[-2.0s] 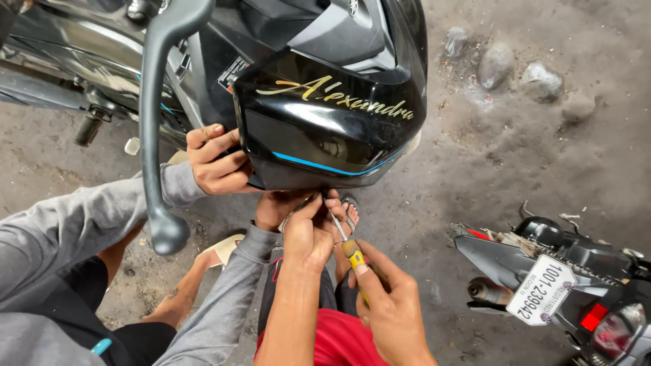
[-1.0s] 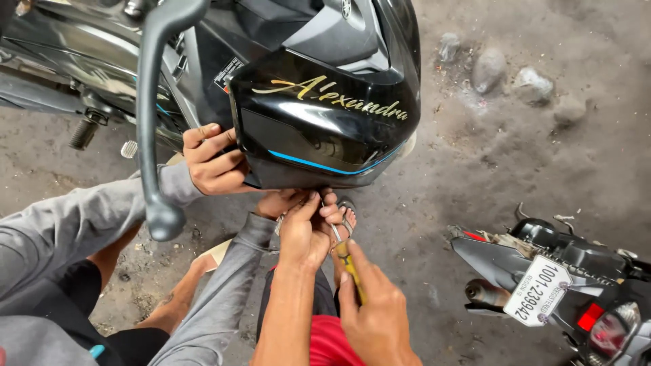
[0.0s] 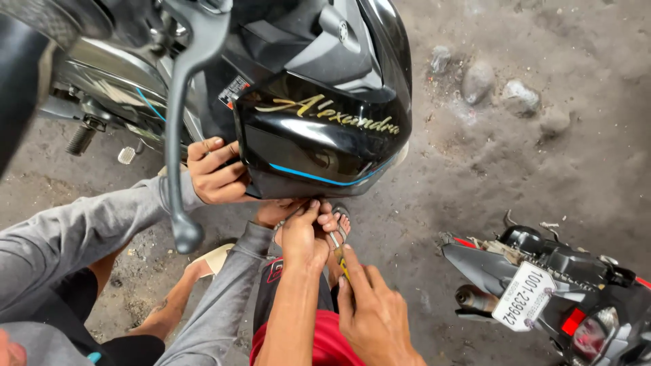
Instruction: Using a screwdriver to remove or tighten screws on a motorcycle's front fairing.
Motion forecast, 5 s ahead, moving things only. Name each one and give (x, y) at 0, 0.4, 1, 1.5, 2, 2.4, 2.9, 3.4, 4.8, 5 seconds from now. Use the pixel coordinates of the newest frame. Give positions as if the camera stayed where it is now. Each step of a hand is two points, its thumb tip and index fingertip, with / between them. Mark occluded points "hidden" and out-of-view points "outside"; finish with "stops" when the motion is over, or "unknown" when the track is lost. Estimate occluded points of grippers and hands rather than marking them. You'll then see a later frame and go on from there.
left hand: (322, 203)/(319, 207) (324, 209)/(324, 204) (323, 200)/(325, 207) (320, 208)/(321, 205) (321, 201)/(324, 201) (321, 196)/(327, 199) (321, 206)/(327, 204) (316, 199)/(323, 203) (301, 204)/(311, 202) (309, 202)/(320, 202)
right hand: (346, 286)/(349, 248) (341, 284)/(345, 253) (345, 285)/(348, 247) (344, 276)/(347, 248) (344, 271)/(347, 244) (352, 266)/(337, 252) (353, 267)/(350, 260) (329, 282)/(341, 249) (360, 269)/(362, 243) (352, 273)/(359, 256)

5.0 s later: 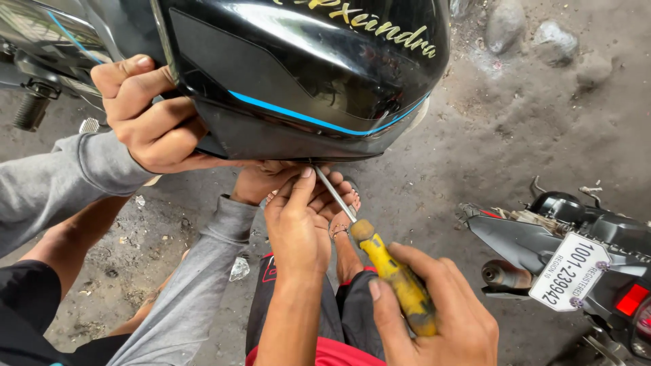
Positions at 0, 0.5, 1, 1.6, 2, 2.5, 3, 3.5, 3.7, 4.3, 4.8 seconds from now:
yellow-handled screwdriver: (371, 245) (369, 247) (373, 246) (375, 245) (375, 247) (381, 241) (380, 243) (387, 242) (382, 256) (379, 239) (383, 247)
left hand: (310, 171)/(325, 171) (312, 171)/(325, 171) (292, 172)/(293, 160) (290, 168)/(299, 161) (289, 175)/(291, 166) (293, 174)/(290, 166) (298, 175)/(302, 168) (316, 191)/(306, 163) (348, 186)/(325, 156) (348, 168)/(328, 151) (354, 172)/(328, 146)
right hand: (381, 276)/(391, 248) (376, 277)/(378, 249) (389, 273)/(391, 246) (383, 278)/(389, 252) (387, 276)/(393, 248) (388, 276)/(399, 245) (384, 276)/(394, 244) (390, 274)/(399, 241) (394, 278)/(387, 240) (382, 275)/(392, 222) (401, 260)/(374, 237)

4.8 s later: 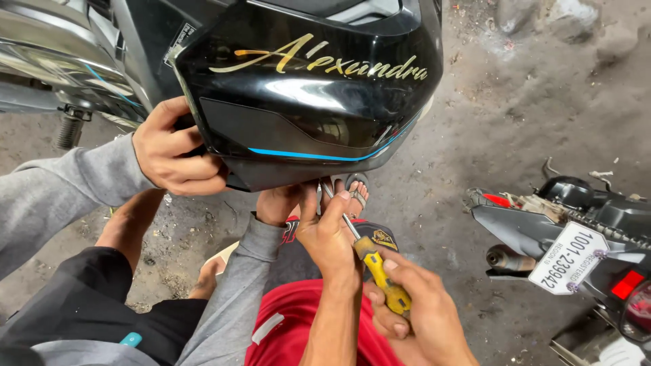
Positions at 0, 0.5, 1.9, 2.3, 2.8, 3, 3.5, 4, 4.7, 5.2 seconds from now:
yellow-handled screwdriver: (370, 257) (361, 260) (374, 256) (369, 251) (371, 253) (372, 252) (368, 251) (366, 250) (357, 256) (359, 257)
left hand: (346, 195)/(324, 171) (343, 189)/(325, 174) (342, 185)/(336, 193) (338, 182)/(330, 186) (339, 181)/(332, 186) (341, 183)/(332, 188) (337, 179)/(328, 190) (335, 182)/(332, 187) (340, 182)/(329, 187) (327, 191)/(324, 195)
right hand: (384, 269)/(364, 248) (372, 279)/(371, 242) (385, 269)/(374, 247) (369, 282)/(377, 240) (379, 273)/(389, 253) (380, 281)/(381, 252) (365, 285)/(373, 244) (364, 277)/(369, 239) (356, 287)/(362, 253) (358, 284)/(367, 243)

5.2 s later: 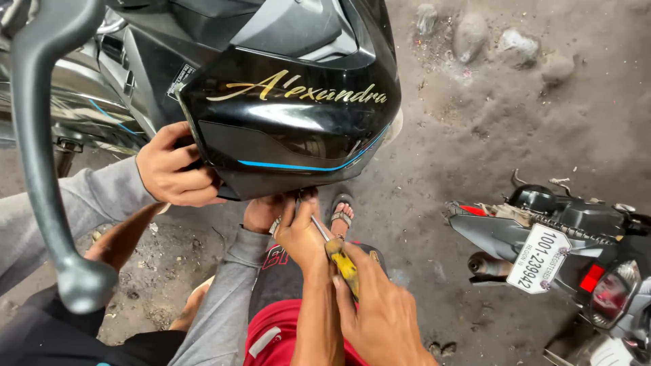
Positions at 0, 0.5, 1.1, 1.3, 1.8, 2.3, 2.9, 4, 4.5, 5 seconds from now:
left hand: (309, 204)/(306, 208) (298, 191)/(296, 198) (320, 202)/(305, 190) (320, 202)/(303, 183) (319, 200)/(300, 182) (321, 203)/(311, 212) (327, 204)/(315, 209) (327, 202)/(320, 204) (325, 199)/(311, 210) (318, 194)/(306, 198)
right hand: (340, 282)/(346, 245) (366, 243)/(362, 236) (350, 274)/(348, 248) (347, 279)/(348, 250) (354, 277)/(347, 249) (346, 274)/(341, 245) (352, 281)/(354, 254) (362, 266)/(340, 257) (356, 274)/(347, 259) (341, 276)/(344, 247)

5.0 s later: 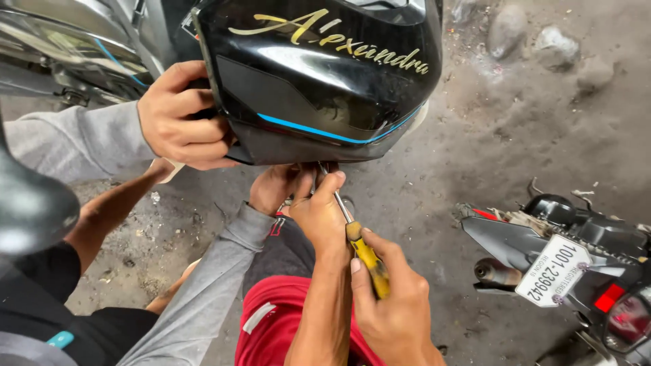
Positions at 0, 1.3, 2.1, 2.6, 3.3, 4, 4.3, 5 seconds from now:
yellow-handled screwdriver: (358, 242) (355, 238) (367, 235) (356, 236) (361, 237) (354, 236) (363, 228) (364, 225)
left hand: (338, 174)/(326, 177) (336, 167)/(325, 171) (339, 167)/(327, 164) (336, 166)/(328, 167) (331, 168)/(326, 173) (330, 160)/(324, 155) (335, 162)/(330, 165) (337, 160)/(328, 160)
right hand: (358, 266)/(365, 235) (356, 258)/(358, 238) (386, 248)/(367, 233) (373, 252)/(352, 238) (378, 247)/(369, 248) (345, 270)/(367, 232) (379, 243)/(367, 235) (379, 231)/(360, 216)

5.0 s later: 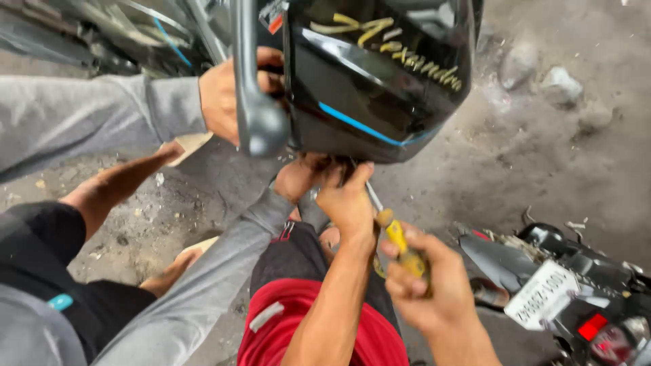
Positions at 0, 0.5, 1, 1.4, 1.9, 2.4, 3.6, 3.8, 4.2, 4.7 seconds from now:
yellow-handled screwdriver: (392, 229) (381, 232) (379, 237) (380, 233) (382, 235) (386, 242) (383, 235) stops
left hand: (368, 167)/(359, 165) (362, 166)/(355, 175) (365, 162)/(357, 158) (369, 156)/(349, 152) (363, 164)/(354, 162) (356, 163)/(341, 160) (365, 170)/(345, 192) (365, 169)/(343, 192) (365, 168)/(347, 190) (364, 172)/(354, 188)
right hand: (407, 236)/(388, 220) (389, 243)/(381, 243) (377, 261)/(388, 234) (367, 252)/(381, 231) (395, 239)/(386, 245) (387, 270)/(394, 236) (388, 264)/(392, 230) (388, 263)/(393, 229) (383, 252)/(388, 219) (371, 257)/(383, 231)

